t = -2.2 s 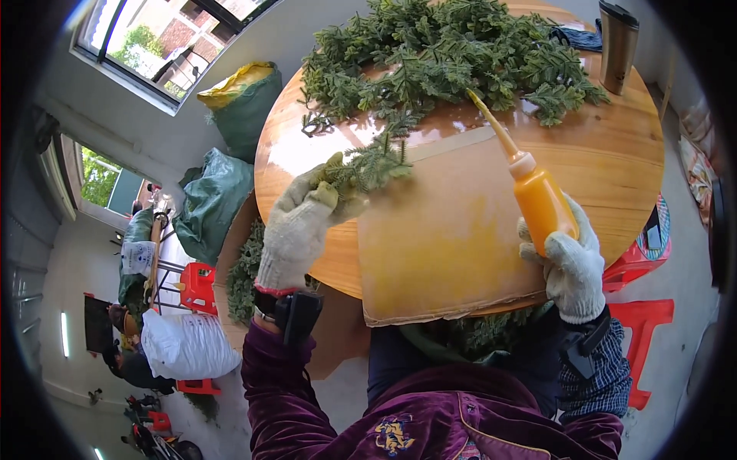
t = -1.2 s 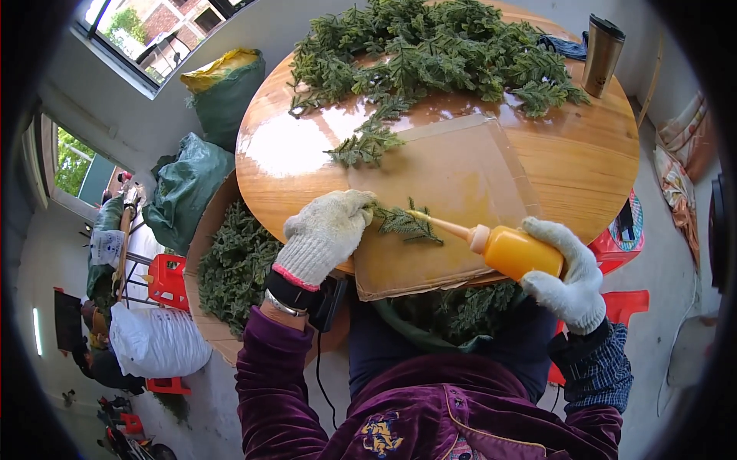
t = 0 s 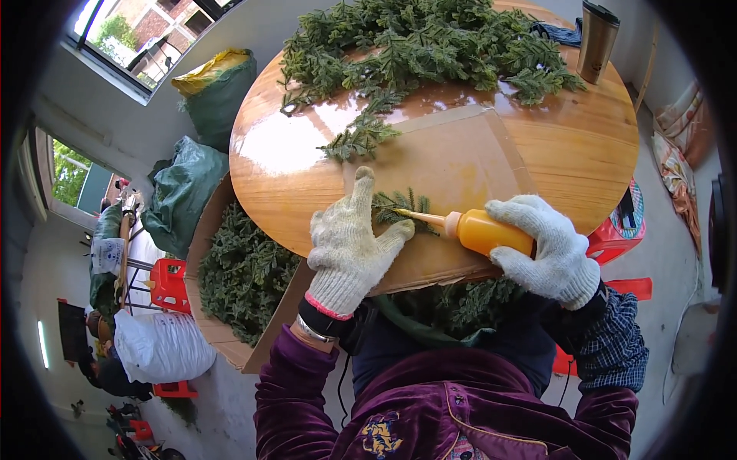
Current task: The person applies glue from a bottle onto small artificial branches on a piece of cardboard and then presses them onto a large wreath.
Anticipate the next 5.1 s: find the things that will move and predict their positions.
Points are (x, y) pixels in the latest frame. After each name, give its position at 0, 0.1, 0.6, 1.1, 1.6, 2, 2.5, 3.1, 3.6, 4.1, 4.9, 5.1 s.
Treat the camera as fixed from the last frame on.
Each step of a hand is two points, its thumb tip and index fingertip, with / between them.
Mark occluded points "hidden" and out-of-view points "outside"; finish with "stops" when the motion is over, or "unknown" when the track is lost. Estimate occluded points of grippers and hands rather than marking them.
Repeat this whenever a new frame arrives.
yellow glue squeeze bottle: (488, 232) (490, 231) (481, 218) (485, 221) (494, 223) (500, 243) (508, 264) (508, 288) (514, 300) (560, 246) (506, 175) (522, 175)
small artificial fir sprig: (403, 210) (404, 209) (404, 210) (405, 211) (408, 210) (408, 210) (410, 208) (409, 209) (406, 206) (410, 208) (391, 230) (427, 288)
left hand: (403, 230)/(360, 174) (404, 230)/(361, 174) (406, 231)/(366, 176) (408, 230)/(371, 179) (409, 229)/(375, 184) (409, 228)/(375, 189) (411, 228)/(375, 194) (408, 224)/(379, 203) (409, 224)/(377, 199) (411, 221)/(376, 191) (374, 234)/(374, 219) (396, 280)/(401, 259)
right hand: (501, 257)/(497, 209) (502, 257)/(498, 208) (495, 241)/(486, 194) (504, 243)/(492, 196) (509, 246)/(500, 199) (513, 269)/(511, 221) (516, 294)/(520, 246) (511, 316)/(522, 269) (513, 325)/(524, 284) (575, 272)/(556, 226) (505, 207)/(523, 162) (515, 208)/(529, 163)

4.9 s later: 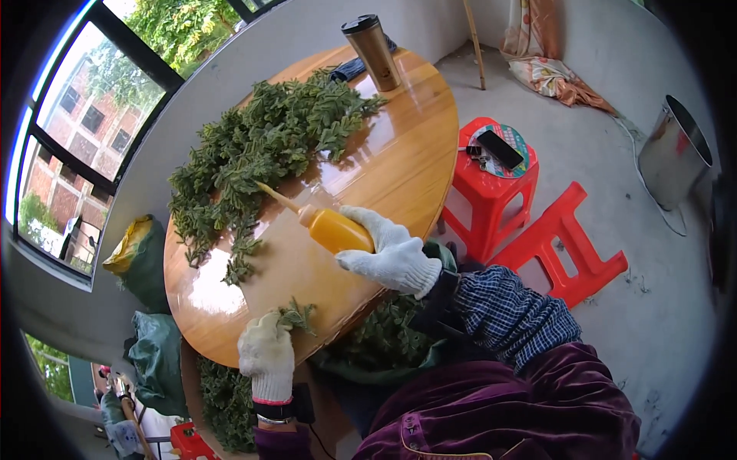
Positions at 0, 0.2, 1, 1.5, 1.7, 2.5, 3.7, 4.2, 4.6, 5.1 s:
yellow glue squeeze bottle: (336, 231) (347, 223) (354, 233) (355, 231) (355, 229) (355, 228) (358, 229) (358, 289) (340, 291) (347, 289)
small artificial fir sprig: (296, 316) (340, 344) hidden hidden hidden hidden hidden hidden hidden hidden
small artificial fir sprig: (238, 268) (238, 268) (238, 268) (245, 250) (242, 269) (294, 324) (290, 317) (297, 312) stops
left hand: (285, 326)/(279, 315) (313, 351)/(307, 334) (266, 295)/(235, 280) (261, 270)/(242, 257) (253, 280)/(243, 271) (232, 308)/(242, 296) (289, 339)/(258, 311) (296, 328)/(266, 296) (297, 329)/(263, 293) (297, 329)/(253, 306)
right hand: (346, 256)/(349, 210) (349, 253)/(354, 207) (362, 258)/(360, 207) (365, 256)/(362, 208) (365, 253)/(362, 207) (364, 249)/(363, 205) (367, 251)/(365, 206) (384, 308)/(353, 265) (367, 303)/(333, 270) (374, 300)/(341, 271)

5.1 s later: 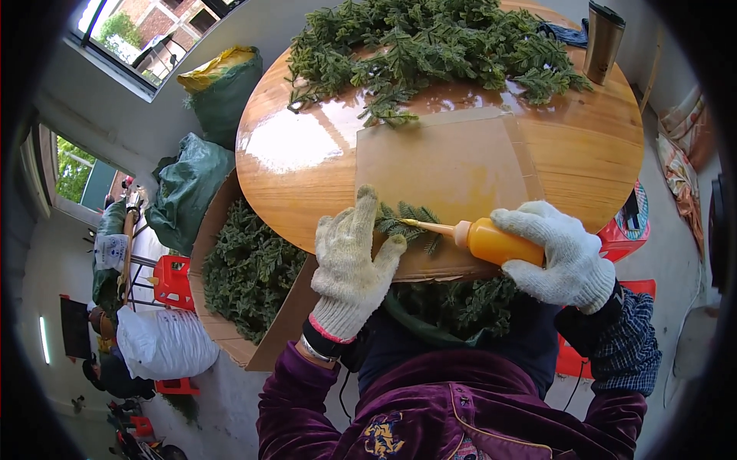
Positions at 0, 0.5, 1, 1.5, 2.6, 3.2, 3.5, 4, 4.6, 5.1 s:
yellow glue squeeze bottle: (497, 240) (494, 242) (495, 235) (508, 236) (541, 253) (555, 267) (591, 253) (574, 203) (581, 157) (602, 157)
small artificial fir sprig: (409, 223) (412, 223) (413, 221) (414, 220) (417, 222) (418, 223) (411, 241) hidden hidden hidden
left hand: (399, 245)/(368, 192) (400, 241)/(379, 201) (400, 238)/(383, 203) (400, 239)/(384, 209) (398, 240)/(382, 212) (381, 232)/(379, 211) (367, 247)/(378, 224) (392, 284)/(391, 279) (426, 274)/(426, 260) (411, 310)/(413, 295)
right hand: (516, 270)/(505, 218) (510, 271)/(501, 220) (511, 261)/(501, 211) (524, 262)/(512, 214) (558, 279)/(547, 230) (570, 292)/(563, 245) (604, 275)/(595, 224) (595, 207)/(576, 175) (596, 172)/(577, 157) (610, 162)/(587, 145)

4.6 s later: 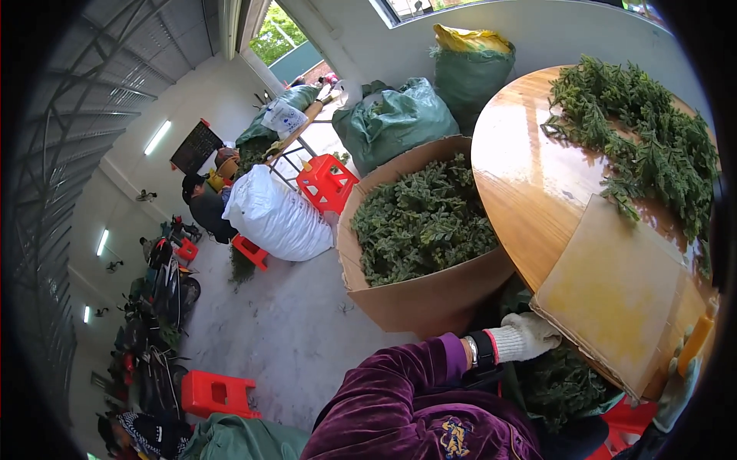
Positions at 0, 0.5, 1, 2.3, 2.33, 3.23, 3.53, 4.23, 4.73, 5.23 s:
left hand: (551, 340)/(557, 329) (526, 358)/(533, 348) (508, 361)/(525, 346) (496, 375)/(500, 376) (493, 375)/(497, 376) (482, 349)/(489, 350) (482, 356)/(489, 357) (477, 366)/(488, 374) (492, 385)/(507, 388) (489, 398)/(499, 394)

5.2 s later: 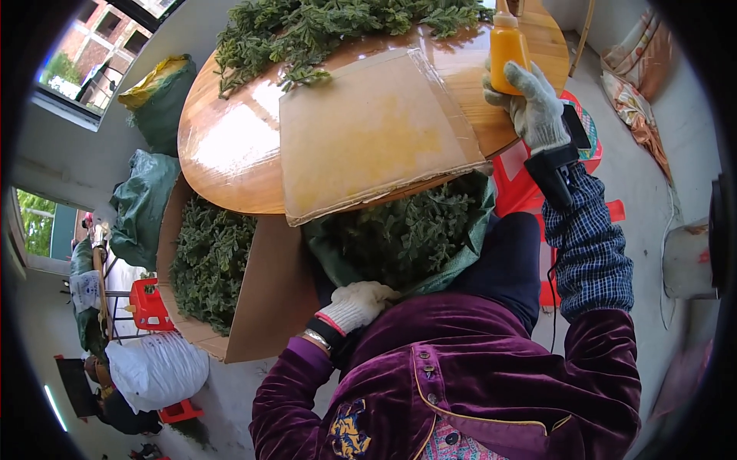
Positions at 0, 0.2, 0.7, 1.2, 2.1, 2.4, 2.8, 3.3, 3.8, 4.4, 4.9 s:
yellow glue squeeze bottle: (508, 55) (527, 104) (375, 274) (379, 289) (379, 297) (382, 298) (383, 299) (380, 297) (386, 295) (339, 292) (300, 235)
left hand: (389, 307)/(394, 295) (388, 308)/(389, 287) (375, 286)/(370, 268) (386, 295)/(377, 269) (389, 305)/(384, 286) (392, 306)/(386, 283) (394, 309)/(387, 279) (391, 306)/(385, 279) (397, 310)/(390, 281) (358, 312)/(327, 260) (320, 248)/(276, 208)
right hand: (514, 61)/(497, 54) (529, 138)/(502, 99) (385, 294)/(375, 253) (433, 234)/(445, 201) (425, 262)/(419, 250) (419, 257)/(418, 231) (396, 256)/(389, 224) (397, 272)/(388, 255) (404, 249)/(392, 229) (419, 276)/(399, 243) (441, 180)/(426, 133)

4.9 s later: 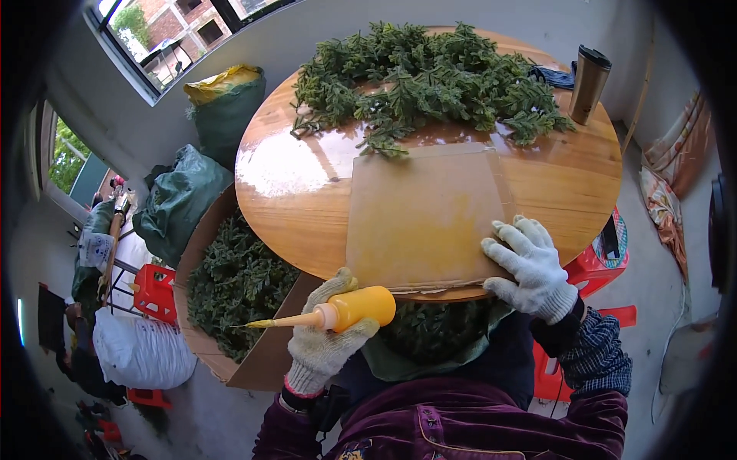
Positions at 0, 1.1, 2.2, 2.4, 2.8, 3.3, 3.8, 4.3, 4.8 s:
yellow glue squeeze bottle: (357, 309) (288, 230) (312, 236) (312, 241) (320, 296) (327, 236) (326, 237) (324, 239) (315, 219)
bunch of artificial fir sprigs: (463, 58) (463, 58) (471, 63) (462, 70) (418, 80) (393, 143) (379, 110) stops
bunch of artificial fir sprigs: (394, 48) (394, 48) (394, 48) (394, 48) (394, 48) (394, 48) (394, 48) (375, 52) (416, 105)
left hand: (373, 326)/(340, 278) (306, 232)/(274, 215) (340, 239)/(299, 220) (340, 238)/(299, 229) (328, 284)/(302, 280) (356, 240)/(311, 217) (360, 241)/(311, 216) (354, 243)/(311, 219) (341, 226)/(301, 200)
right hand: (491, 286)/(490, 242) (513, 101)/(522, 94) (481, 47)/(496, 47) (465, 64)/(475, 58) (431, 73)/(421, 70) (432, 139)/(420, 142) (360, 55)/(357, 27) (378, 79)/(379, 70) (393, 111)/(389, 109)

